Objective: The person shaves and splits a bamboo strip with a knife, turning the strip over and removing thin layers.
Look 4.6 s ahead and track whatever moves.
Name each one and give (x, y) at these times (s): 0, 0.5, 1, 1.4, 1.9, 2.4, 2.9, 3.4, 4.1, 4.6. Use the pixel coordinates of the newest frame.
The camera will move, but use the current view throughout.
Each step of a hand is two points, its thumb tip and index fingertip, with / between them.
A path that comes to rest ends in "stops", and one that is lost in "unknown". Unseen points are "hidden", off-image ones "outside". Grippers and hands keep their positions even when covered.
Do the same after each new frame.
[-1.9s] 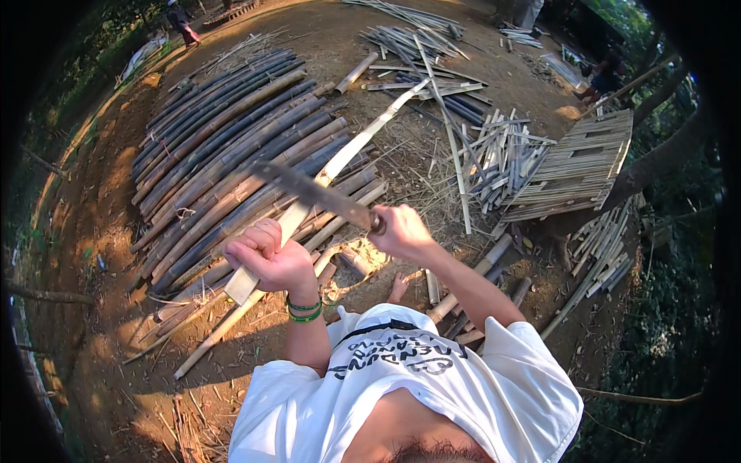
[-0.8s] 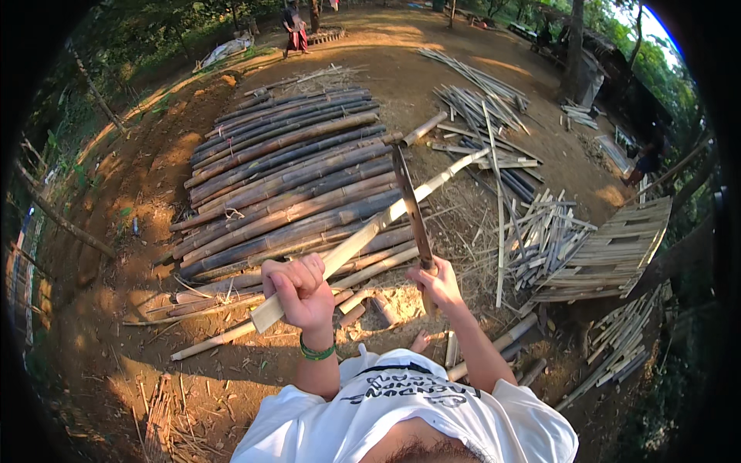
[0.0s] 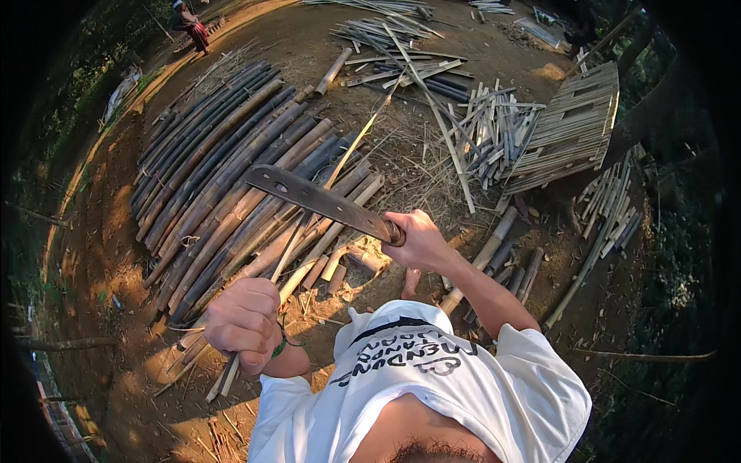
machete with holes in the blade: (333, 207) (362, 151) (335, 194) (331, 222) (356, 189) (393, 167) (308, 226) (335, 202) (387, 155) (370, 153)
long flat bamboo strip: (328, 185) (306, 163) (319, 183) (308, 202) (306, 214) (319, 220) (316, 214) (324, 220) (326, 204) (320, 205)
left hand: (253, 366)/(262, 346) (199, 329)/(235, 287) (228, 282)/(258, 275) (230, 312)/(256, 303) (253, 349)/(264, 322) (267, 398)/(265, 361) (248, 407)/(275, 337) (241, 425)/(268, 362) (190, 454)/(229, 410) outside/(242, 418)
right hand: (387, 237)/(393, 224) (397, 212)/(403, 202) (379, 243)/(386, 233) (387, 267)/(393, 258) (393, 240)/(402, 232) (381, 206)/(385, 208) (370, 275)/(379, 265) (384, 244)/(389, 237) (404, 187)/(410, 186) (356, 189)/(356, 195)

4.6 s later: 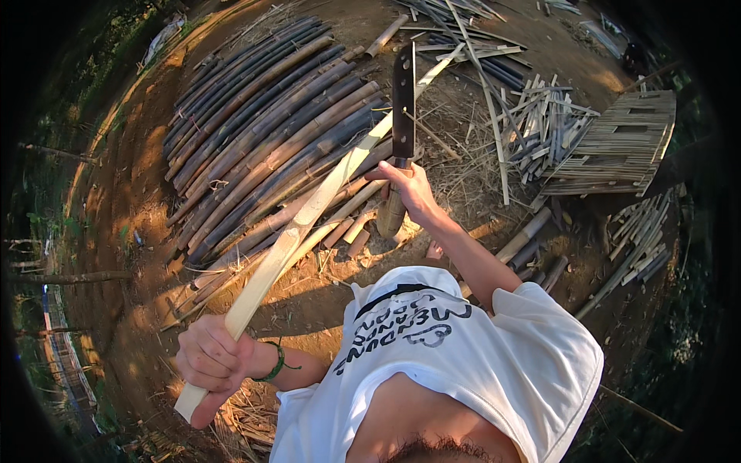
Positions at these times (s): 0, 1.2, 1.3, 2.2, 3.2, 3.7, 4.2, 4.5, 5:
machete with holes in the blade: (403, 130) (407, 147) (407, 147) (482, 133) (305, 242) (332, 209) (477, 129) (460, 152) (269, 236)
long flat bamboo strip: (336, 182) (305, 229) (306, 228) (320, 181) (295, 244) (314, 206) (328, 212) (306, 195) (298, 226)
left hand: (199, 428)/(227, 383) (168, 332)/(215, 342) (171, 331)/(216, 341) (139, 383)/(168, 386) (180, 386)/(218, 363) (162, 383)/(195, 373) (159, 381)/(191, 376) (162, 390)/(163, 343) (177, 371)/(207, 332)
right hand: (382, 165)/(383, 170) (417, 201)/(427, 192) (414, 206)/(422, 195) (475, 159)/(480, 164) (356, 274)/(373, 254) (376, 220)/(392, 205) (464, 144)/(479, 164) (467, 169)/(466, 194) (333, 303)/(348, 283)

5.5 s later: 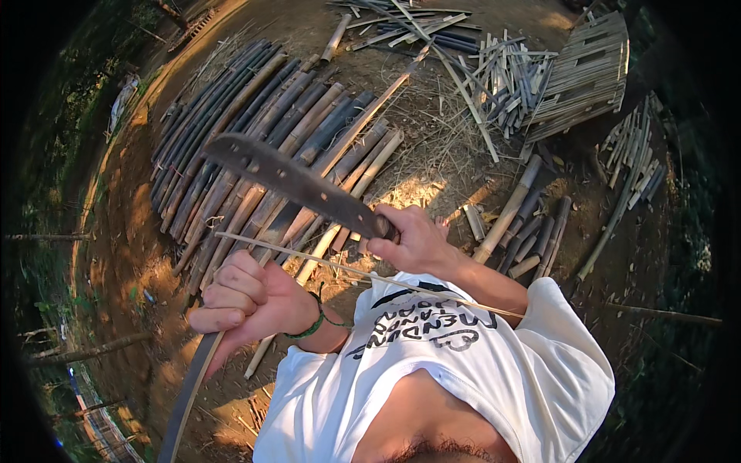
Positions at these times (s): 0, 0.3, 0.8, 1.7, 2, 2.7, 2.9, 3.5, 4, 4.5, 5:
machete with holes in the blade: (308, 190) (302, 207) (368, 120) (388, 104) (264, 216) (395, 105) (403, 97) (441, 91) (326, 156) (279, 72) (254, 126)
long flat bamboo strip: (301, 194) (317, 175) (321, 141) (296, 128) (296, 142) (313, 147) (322, 149) (337, 150) (310, 145) (285, 158) (263, 205)
left hand: (209, 380)/(236, 317) (206, 373)/(236, 318) (172, 366)/(203, 316) (150, 366)/(160, 301) (171, 370)/(186, 301) (174, 373)/(191, 319) (177, 372)/(194, 325) (182, 394)/(207, 351) (155, 378)/(179, 335) (153, 358)/(179, 314) (183, 344)/(197, 308)
right hand: (374, 233)/(387, 225) (371, 225)/(383, 216) (400, 149)/(410, 153) (420, 141)/(425, 157) (336, 234)/(355, 209) (398, 124)/(412, 143) (408, 118)/(418, 139) (436, 105)/(449, 121) (394, 174)/(394, 165) (331, 129)/(325, 112) (319, 172)/(324, 161)

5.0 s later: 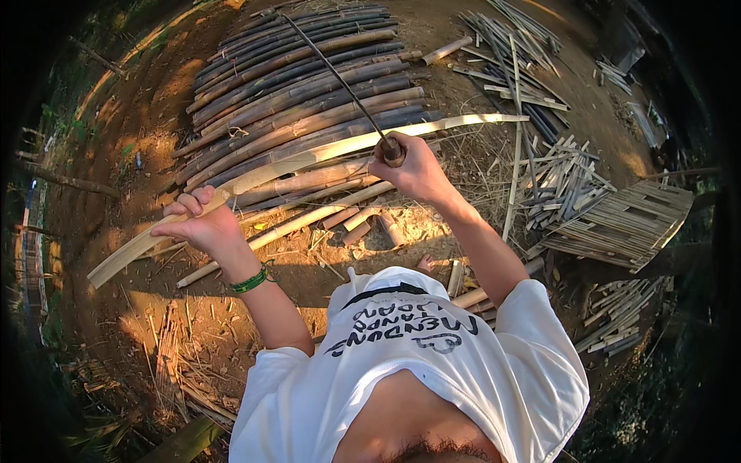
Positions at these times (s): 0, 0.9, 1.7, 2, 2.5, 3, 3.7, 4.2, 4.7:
machete with holes in the blade: (345, 87) (308, 185) (216, 197) (273, 186) (159, 267) (90, 282) (211, 287) (300, 286) (86, 204)
long flat bamboo strip: (303, 160) (307, 207) (313, 250) (292, 259) (247, 251) (230, 242) (227, 283) (236, 288) (258, 271)
left hand: (152, 240)/(186, 215) (156, 331)/(158, 290) (337, 255)/(356, 222) (326, 259)/(346, 230) (341, 239)/(374, 219) (328, 243)/(360, 223) (345, 256)/(374, 239) (333, 261)/(362, 250) (339, 244)/(372, 235)
right hand: (374, 166)/(383, 159) (368, 184)/(354, 169) (274, 171)/(269, 158) (309, 147)/(298, 140) (160, 202)/(146, 212) (79, 228)/(74, 238) unknown

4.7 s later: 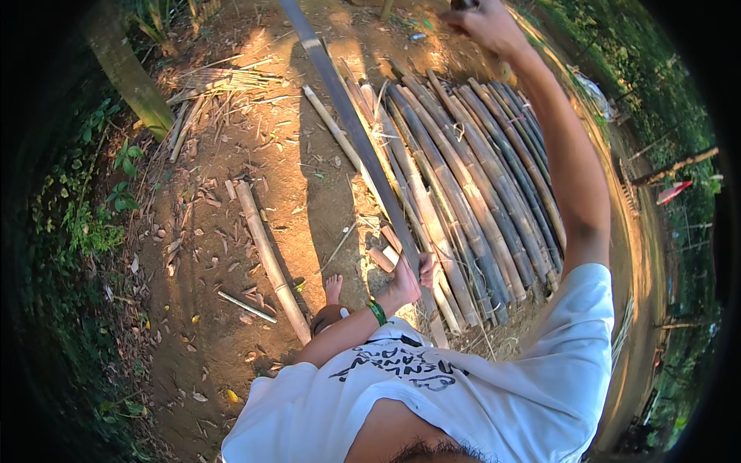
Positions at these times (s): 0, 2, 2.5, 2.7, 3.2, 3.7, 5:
machete with holes in the blade: (461, 3) outside (599, 337) (598, 316) (608, 386) (583, 398) (468, 368)
long flat bamboo strip: (373, 164) hidden hidden (589, 300) (573, 338) (537, 326) (505, 362)
right hand: (445, 19)/(457, 24) (558, 458)/(556, 460) (561, 325)/(567, 323) (560, 304)/(561, 311) (591, 344)/(585, 354) (580, 360)/(578, 370) (451, 356)/(448, 360)

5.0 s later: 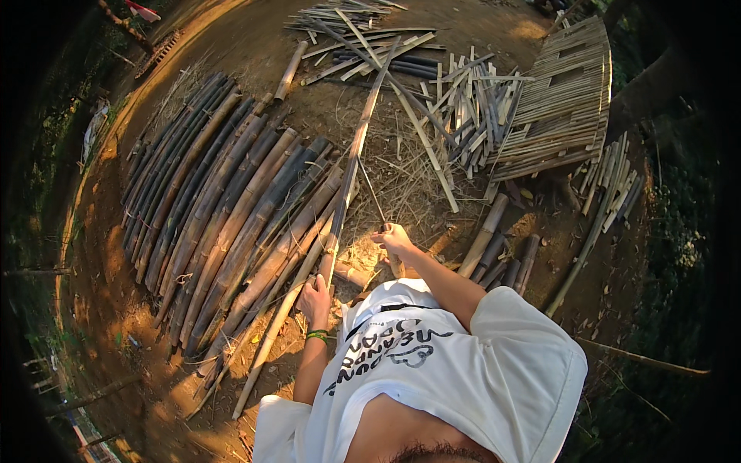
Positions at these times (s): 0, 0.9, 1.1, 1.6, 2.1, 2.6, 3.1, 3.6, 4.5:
machete with holes in the blade: (377, 206) (334, 213) (323, 208) (324, 194) (294, 197) (251, 331) (285, 229) (284, 285) (296, 225)
long flat bamboo strip: (353, 162) (314, 261) (304, 267) (280, 279) (240, 263) (256, 264) (280, 219) (268, 227) (245, 267)
left hand: (320, 275)/(315, 288) (334, 340)/(328, 326) (316, 354)/(311, 343) (251, 385)/(231, 379) (205, 348)/(202, 339) (233, 348)/(229, 342) (255, 336)/(255, 328) (239, 339)/(238, 333) (210, 374)/(207, 367)
right hand: (373, 236)/(379, 234) (318, 235)/(324, 231) (310, 230)/(314, 227) (309, 209)/(315, 206) (317, 250)/(329, 243) (296, 330)/(300, 320) (331, 264)/(336, 257) (340, 284)/(336, 275) (343, 234)/(340, 227)

